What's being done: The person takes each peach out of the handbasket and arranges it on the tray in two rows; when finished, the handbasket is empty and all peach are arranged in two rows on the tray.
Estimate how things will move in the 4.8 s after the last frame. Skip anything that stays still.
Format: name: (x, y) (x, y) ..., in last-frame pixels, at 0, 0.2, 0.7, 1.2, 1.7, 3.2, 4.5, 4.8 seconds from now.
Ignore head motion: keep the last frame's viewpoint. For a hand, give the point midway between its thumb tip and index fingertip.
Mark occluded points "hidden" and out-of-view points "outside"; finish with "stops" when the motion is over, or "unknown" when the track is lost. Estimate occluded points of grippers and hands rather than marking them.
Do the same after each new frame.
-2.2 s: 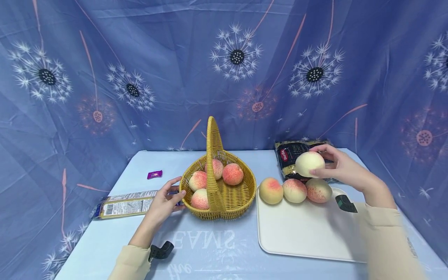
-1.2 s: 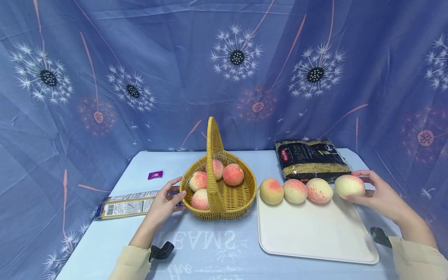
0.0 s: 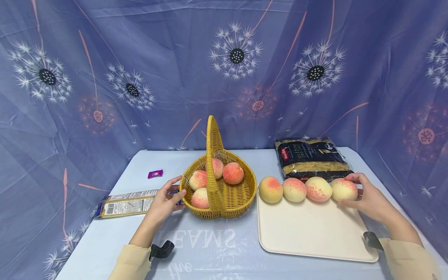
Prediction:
right hand: (345, 193) (345, 192) (346, 192) (349, 192) (333, 167) (229, 172) (229, 183) (228, 184)

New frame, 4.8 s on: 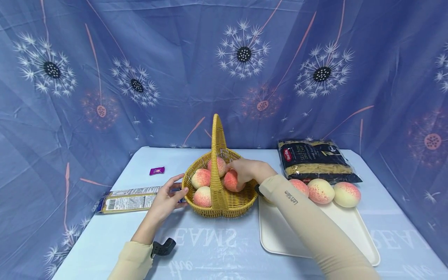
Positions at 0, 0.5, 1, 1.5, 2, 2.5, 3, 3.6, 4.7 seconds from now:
red peach: (234, 180) (234, 180) (245, 179) (262, 187) (273, 206) (275, 214) (275, 217) (271, 216) (271, 213)
right hand: (230, 183) (231, 182) (241, 181) (259, 188) (270, 207) (273, 215) (272, 218) (268, 216) (273, 214)

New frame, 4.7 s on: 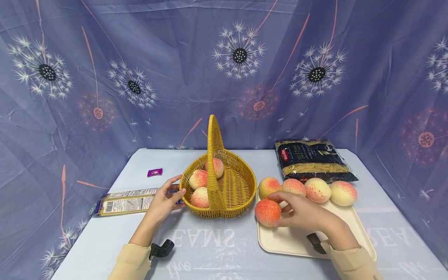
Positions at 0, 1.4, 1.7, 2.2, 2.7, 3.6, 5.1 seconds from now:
right hand: (270, 213) (241, 169) (229, 165) (214, 165) (209, 166) (211, 163) (215, 169)

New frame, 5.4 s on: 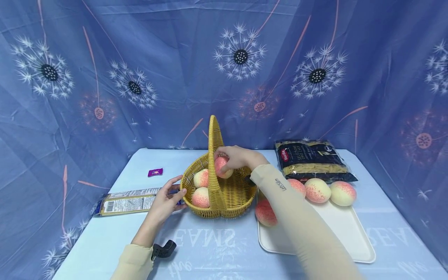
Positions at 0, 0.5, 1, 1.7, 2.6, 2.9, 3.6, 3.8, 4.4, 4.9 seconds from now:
pink-red peach: (223, 167) (232, 164) (250, 165) (280, 175) (304, 205) (303, 213) (298, 215) (297, 215) stops
right hand: (217, 167) (227, 164) (246, 165) (277, 176) (301, 206) (301, 213) (296, 215) stops

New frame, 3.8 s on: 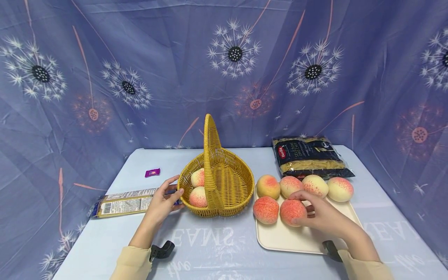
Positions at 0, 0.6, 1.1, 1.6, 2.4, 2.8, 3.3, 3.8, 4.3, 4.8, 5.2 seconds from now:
right hand: (292, 212) (290, 211) (290, 211) (292, 208) (255, 171) (223, 164) (203, 168) (195, 173) (195, 178) (196, 178) (203, 176)

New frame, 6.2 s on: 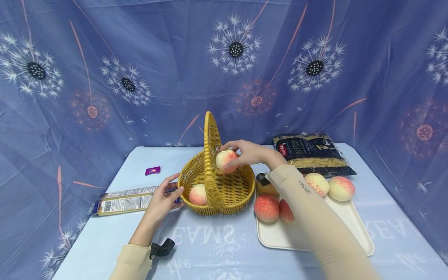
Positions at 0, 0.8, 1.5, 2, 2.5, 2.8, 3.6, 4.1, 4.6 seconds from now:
cream peach with red blush: (227, 161) (266, 165) (301, 176) (313, 190) (319, 200) (319, 205) stops
right hand: (223, 160) (264, 164) (300, 174) (313, 188) (320, 198) (319, 203) (317, 203) (318, 203) (323, 200)

